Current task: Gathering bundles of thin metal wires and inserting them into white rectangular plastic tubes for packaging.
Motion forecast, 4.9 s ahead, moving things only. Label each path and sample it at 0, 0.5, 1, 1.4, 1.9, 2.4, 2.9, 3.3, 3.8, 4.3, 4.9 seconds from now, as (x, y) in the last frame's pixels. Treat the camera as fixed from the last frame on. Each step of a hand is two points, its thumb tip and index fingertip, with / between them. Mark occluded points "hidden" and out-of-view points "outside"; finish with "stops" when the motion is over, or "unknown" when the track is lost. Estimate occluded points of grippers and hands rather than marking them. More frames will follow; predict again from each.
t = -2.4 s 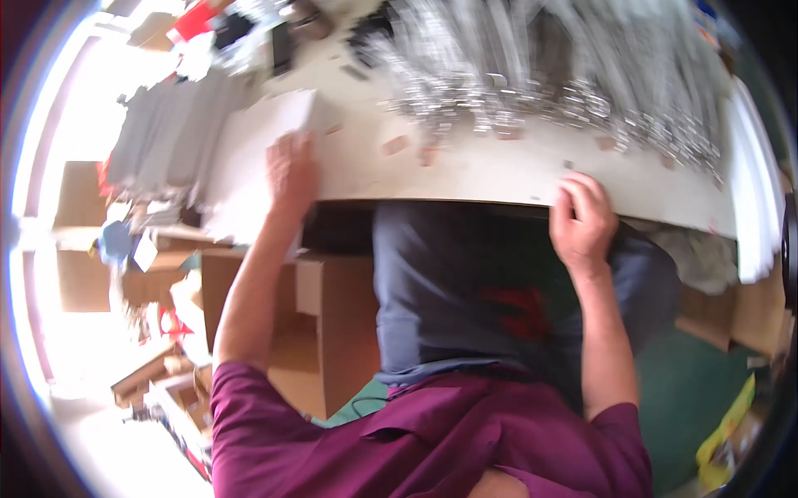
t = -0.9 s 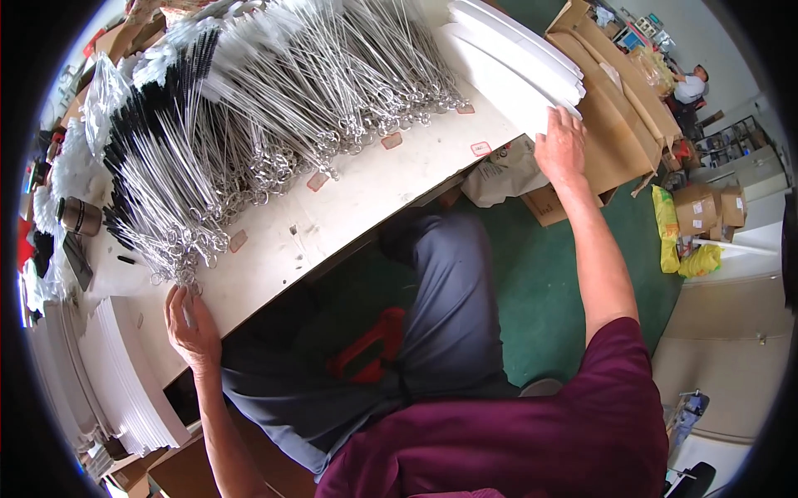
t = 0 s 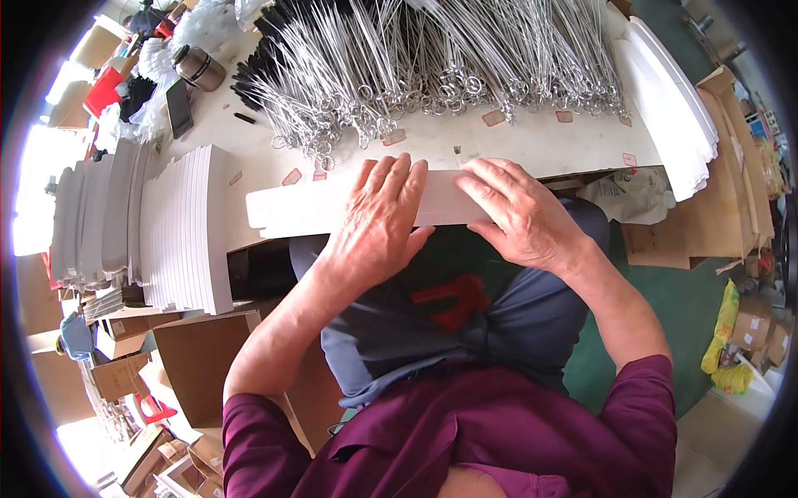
long white cardboard box: (374, 202) (376, 202) (376, 206) (375, 209) (374, 208) (376, 213) (381, 212) (380, 207) (390, 193) (394, 176) (397, 182)
left hand: (423, 224)/(423, 161) (414, 214)/(417, 161) (417, 215)/(423, 165) (423, 214)/(430, 166) (421, 213)/(430, 166) (422, 224)/(431, 178) (426, 218)/(430, 173) (424, 217)/(425, 167) (403, 219)/(398, 167) (387, 203)/(372, 153) (398, 208)/(376, 162)
right hand: (477, 222)/(465, 180) (489, 202)/(496, 165) (474, 205)/(482, 181) (478, 202)/(478, 182) (481, 188)/(475, 188) (487, 185)/(471, 194) (449, 210)/(445, 166) (445, 208)/(441, 164) (452, 201)/(441, 156) (453, 181)/(441, 141) (455, 194)/(441, 155)

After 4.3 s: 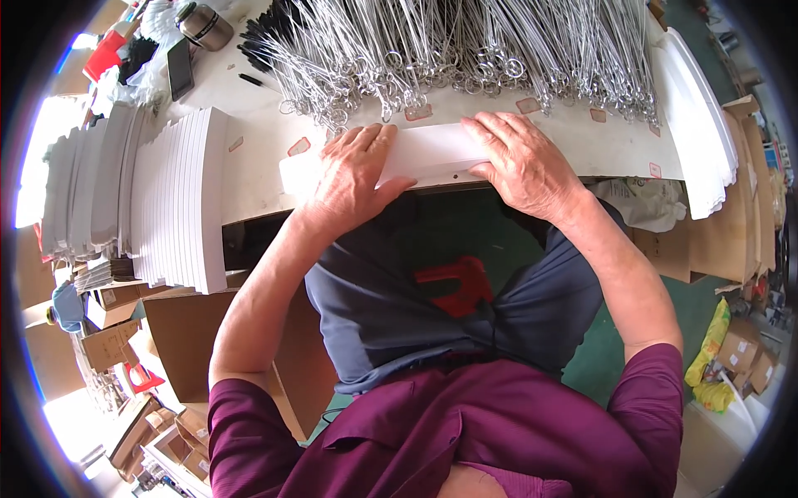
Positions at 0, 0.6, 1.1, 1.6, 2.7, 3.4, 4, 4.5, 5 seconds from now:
long white cardboard box: (414, 153) (417, 159) (418, 160) (422, 161) (413, 251) (404, 295) (395, 311) (389, 320) (379, 313)
left hand: (403, 181)/(392, 125) (414, 188)/(395, 136) (390, 210)/(364, 145) (355, 207)/(330, 160) (432, 270)/(419, 219) (440, 281)/(442, 233) (444, 281)/(438, 248) (451, 280)/(434, 228) (450, 284)/(425, 263)
right hand: (477, 166)/(470, 122) (477, 179)/(468, 136) (481, 181)/(482, 128) (500, 186)/(515, 131) (470, 244)/(480, 209) (452, 266)/(452, 267) (448, 266)/(450, 242) (452, 258)/(447, 252) (449, 252)/(451, 257)

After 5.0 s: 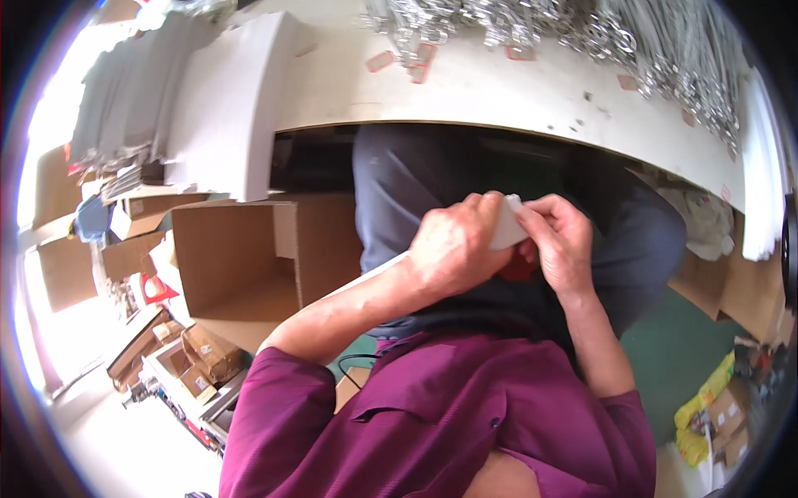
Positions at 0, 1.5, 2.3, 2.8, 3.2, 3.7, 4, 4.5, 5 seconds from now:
long white cardboard box: (430, 255) (427, 271) (427, 256) (378, 187) (306, 107) (309, 93) stops
left hand: (513, 241)/(494, 213) (480, 242)/(473, 202) (422, 243)/(399, 195) (397, 202)/(361, 157) (328, 71)/(297, 78) (352, 38)/(335, 37) (362, 30)/(360, 28) outside/(350, 2) outside
right hand: (521, 207)/(520, 214) (504, 230)/(506, 201) (513, 208)/(512, 179) (541, 166)/(535, 145) (598, 119)/(598, 107) (598, 117)/(598, 108) (598, 118)/(598, 111) (473, 70)/(466, 56) (404, 18)/(398, 1)

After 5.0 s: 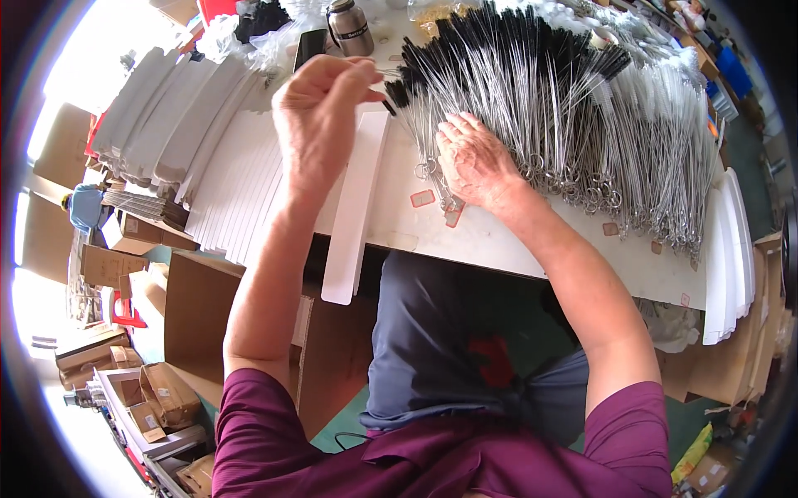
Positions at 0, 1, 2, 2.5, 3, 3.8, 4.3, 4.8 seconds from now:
bunch of black-bristled wire brushes: (397, 82) (629, 219) (678, 254) (677, 250) (677, 250) (678, 203) (593, 235) (564, 273)
bunch of white-bristled wire brushes: hidden hidden hidden (679, 192) (685, 152) (699, 181) (592, 250) (559, 272)
left hand: (364, 67)/(374, 71) (553, 335)/(558, 333) (655, 222)/(652, 209) (656, 215)/(658, 213) (672, 176)/(668, 172) (691, 13)/(704, 54) (607, 138)/(602, 154) (549, 161)/(543, 167)
right hand: (445, 154)/(442, 134) (640, 219)/(600, 203) (665, 257)/(652, 252) (662, 257)/(651, 252) (666, 257)/(652, 253) (679, 192)/(659, 192) (592, 269)/(560, 279) (562, 299)/(535, 305)

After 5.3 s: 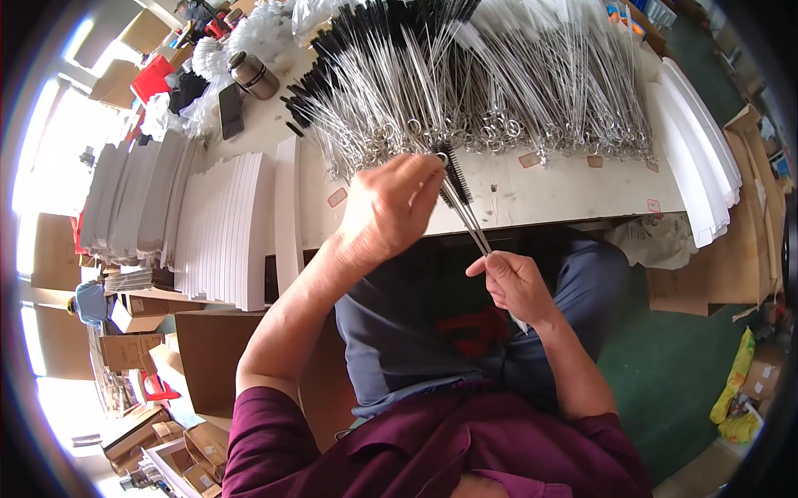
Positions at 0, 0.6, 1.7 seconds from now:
bunch of black-bristled wire brushes: (480, 237) (459, 250) (452, 253)
bunch of white-bristled wire brushes: (474, 234) (455, 250) (448, 254)
left hand: (433, 174)/(434, 168) (461, 228)/(461, 240) (388, 232)/(402, 218)
right hand: (489, 256)/(472, 274) (470, 270)/(454, 284) (466, 263)/(459, 250)

